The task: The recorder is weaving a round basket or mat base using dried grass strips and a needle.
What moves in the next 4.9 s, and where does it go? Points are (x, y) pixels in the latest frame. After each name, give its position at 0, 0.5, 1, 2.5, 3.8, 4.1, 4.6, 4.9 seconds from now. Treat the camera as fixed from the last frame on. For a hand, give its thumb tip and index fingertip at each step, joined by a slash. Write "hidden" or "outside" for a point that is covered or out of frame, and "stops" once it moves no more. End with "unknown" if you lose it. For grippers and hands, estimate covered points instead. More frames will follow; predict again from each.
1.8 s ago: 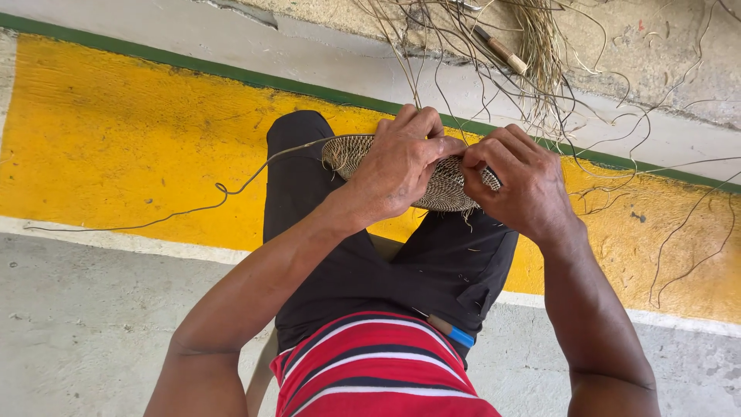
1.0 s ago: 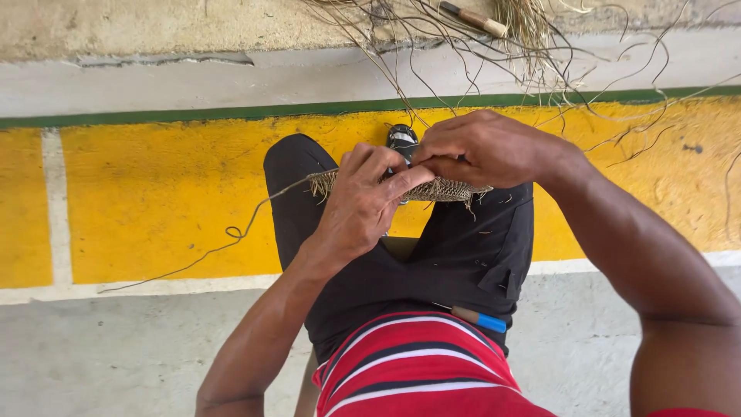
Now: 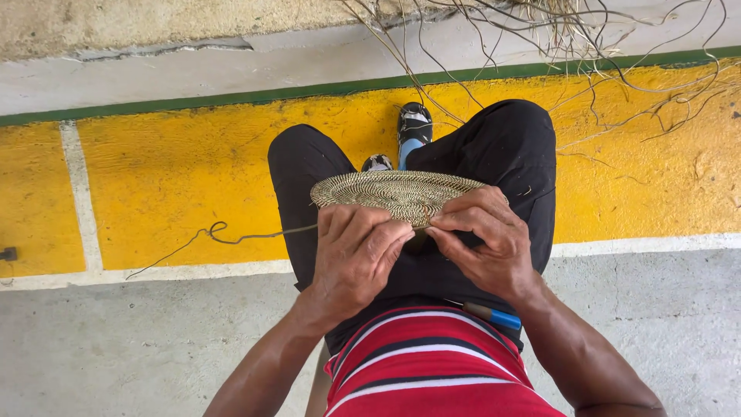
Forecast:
round woven basket base: (405, 195) (397, 198) (390, 198) (395, 189) (409, 175) (410, 175) (409, 173) (407, 167)
left hand: (411, 243)/(411, 229) (390, 234)/(373, 216) (395, 211)/(368, 206) (410, 217)/(410, 201) (410, 166)/(410, 128) (409, 144)/(410, 130) (428, 128)/(432, 89) (412, 129)/(409, 118)
right hand: (428, 235)/(439, 225) (436, 236)/(427, 218) (436, 229)/(425, 216) (425, 192)/(420, 184) (434, 149)/(427, 131) (433, 148)/(432, 132) (425, 140)/(426, 119) (429, 138)/(438, 113)

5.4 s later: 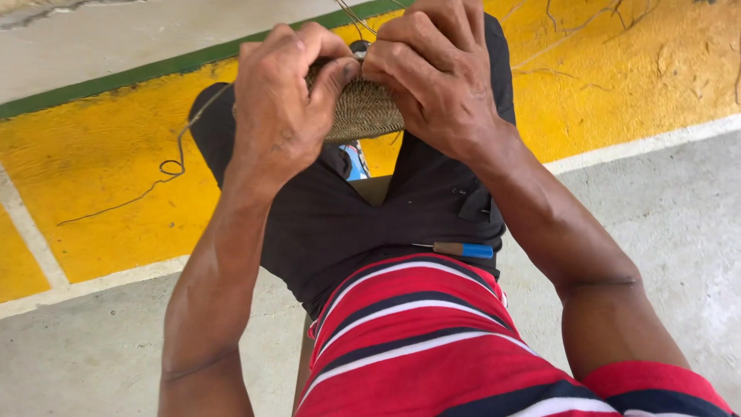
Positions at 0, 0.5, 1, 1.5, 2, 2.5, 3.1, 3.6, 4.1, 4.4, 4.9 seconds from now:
round woven basket base: (357, 107) (348, 101) (352, 104) (360, 104) (344, 103) (318, 86) (312, 89) (310, 80) (309, 63) (349, 60) (349, 60)
blue-handled awl needle: (462, 249) (456, 250) (411, 139) (398, 158) (358, 96) stops
wooden-handled knife: outside outside outside outside outside outside outside outside outside outside (538, 165)
long dried grass strip: hidden hidden hidden hidden hidden hidden hidden hidden hidden (450, 94) (375, 49)
left hand: (354, 56)/(341, 52) (348, 52)/(337, 46) (352, 82)/(348, 72) (358, 100)/(356, 93) (341, 107)/(340, 88) (333, 119)/(331, 100) (329, 102)/(318, 77) (322, 103)/(314, 83) (312, 47)/(301, 21) outside outside
right hand: (375, 74)/(380, 67) (451, 255)/(448, 236) (395, 138)/(386, 96) (402, 140)/(383, 114) (419, 131)/(407, 122) outside outside outside outside outside/(410, 3) (504, 179)/(505, 182)

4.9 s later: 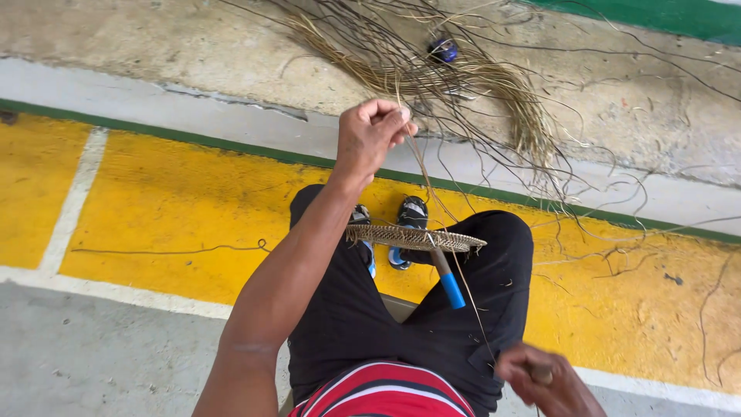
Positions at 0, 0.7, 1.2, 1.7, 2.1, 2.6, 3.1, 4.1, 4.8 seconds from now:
wooden-handled knife: (540, 372) (624, 350) (474, 211) (455, 218) (460, 217) (462, 220) (475, 234) (479, 250) (481, 248)
long dried grass strip: (446, 237) (380, 283) (390, 319) (397, 328) (397, 329) (398, 331) (405, 329) (394, 353) (392, 353)
left hand: (404, 113)/(408, 112) (397, 128)/(407, 124) (427, 217)/(425, 208) (432, 228)/(431, 211) (433, 235)/(433, 215) (432, 236)/(431, 219) (448, 240)/(446, 240) (442, 267)/(442, 280) (440, 271)/(440, 280)
right hand: (508, 371)/(507, 375) (604, 359)/(598, 360) (474, 219)/(462, 203) (458, 222)/(459, 206) (464, 222)/(464, 208) (464, 222)/(465, 209) (470, 242)/(472, 215) (469, 266)/(472, 246) (470, 265)/(472, 245)

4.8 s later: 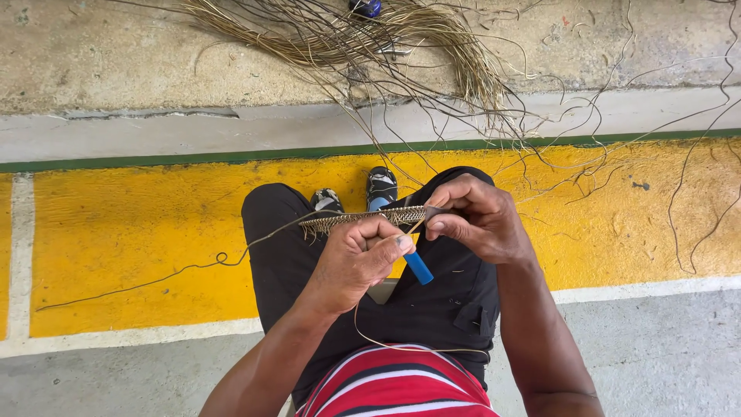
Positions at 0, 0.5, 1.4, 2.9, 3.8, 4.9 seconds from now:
blue-handled awl needle: (415, 262) (415, 262) (415, 262) (415, 262) (435, 260) (425, 345)
wooden-handled knife: (438, 213) (443, 237) (451, 252) (437, 87) stops
long dried grass strip: (370, 339) (363, 345) (383, 318) (433, 290) (422, 187) (457, 253)
left hand: (404, 242)/(406, 250) (394, 262)/(394, 272) (401, 240)/(397, 250) (342, 210)/(329, 183) (405, 216)/(406, 208) (375, 205)/(373, 199)
right hand: (435, 227)/(433, 205) (444, 244)/(436, 227) (427, 211)/(424, 212) (530, 216)/(504, 217) (439, 235)/(440, 233) (410, 233)/(420, 234)

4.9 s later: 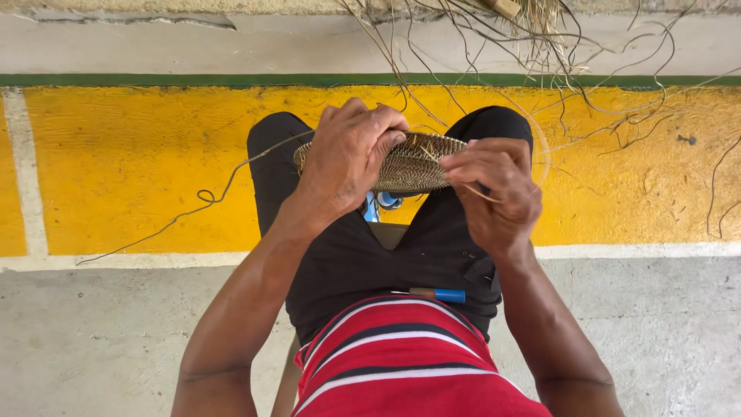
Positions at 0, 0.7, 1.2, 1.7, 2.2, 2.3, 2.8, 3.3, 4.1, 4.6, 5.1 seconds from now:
round woven basket base: (399, 162) (400, 163) (398, 163) (402, 169) (392, 171) (392, 176) (380, 177) (385, 176) (388, 177) (392, 182) (394, 177)
long dried grass strip: (498, 199) (517, 167) (536, 167) (483, 152) (484, 201) (483, 193) (443, 238) (458, 237) (486, 236) (476, 210) (480, 233)
left hand: (406, 139)/(404, 132) (409, 140)/(408, 133) (411, 140)/(408, 133) (410, 162)/(409, 149) (419, 179)/(408, 167) (419, 175)/(407, 163) (417, 172)/(414, 160) (412, 168)/(417, 145) (415, 170)/(415, 141) (409, 169)/(416, 138) (401, 166)/(417, 137)
right hand: (444, 173)/(457, 175) (441, 162)/(450, 162) (428, 154)/(437, 149) (428, 169)/(433, 161) (431, 160)/(428, 156) (422, 135)/(420, 142) (441, 97)/(438, 106) unknown

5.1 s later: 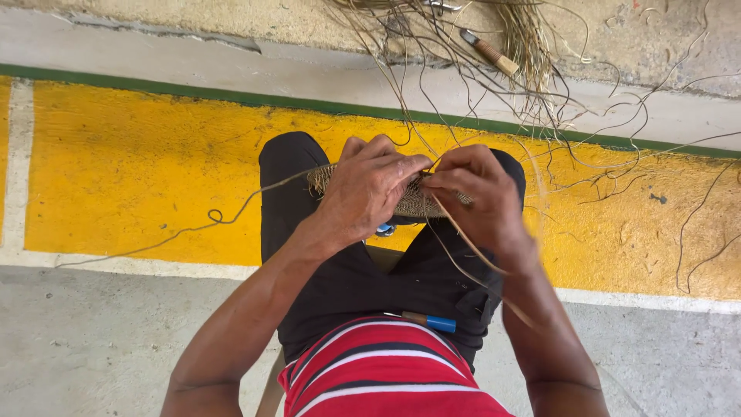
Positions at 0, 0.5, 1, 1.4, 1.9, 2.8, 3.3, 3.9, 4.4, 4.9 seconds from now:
round woven basket base: (403, 195) (405, 190) (413, 193) (410, 195) (408, 190) (399, 196) (410, 196) (437, 192) (439, 196) (441, 198)
long dried grass strip: (480, 255) (478, 249) (514, 318) (467, 270) (461, 304) (437, 224) (428, 264) (438, 246) (291, 336) (400, 134)
left hand: (411, 185)/(429, 160) (410, 186)/(423, 168) (415, 188)/(430, 172) (414, 188)/(427, 172) (409, 180)/(422, 167) (404, 197)/(431, 172) (418, 196)/(435, 171) (431, 195)/(450, 174) (430, 190)/(445, 174) (426, 181)/(441, 169)
right hand: (432, 187)/(437, 175) (506, 34)/(492, 42) outside/(471, 0) (443, 137)/(434, 133) (436, 69)/(427, 72) (432, 106)/(429, 103) (428, 103)/(426, 117) (440, 128)/(432, 140) (416, 150)/(419, 159) (405, 61)/(415, 77)

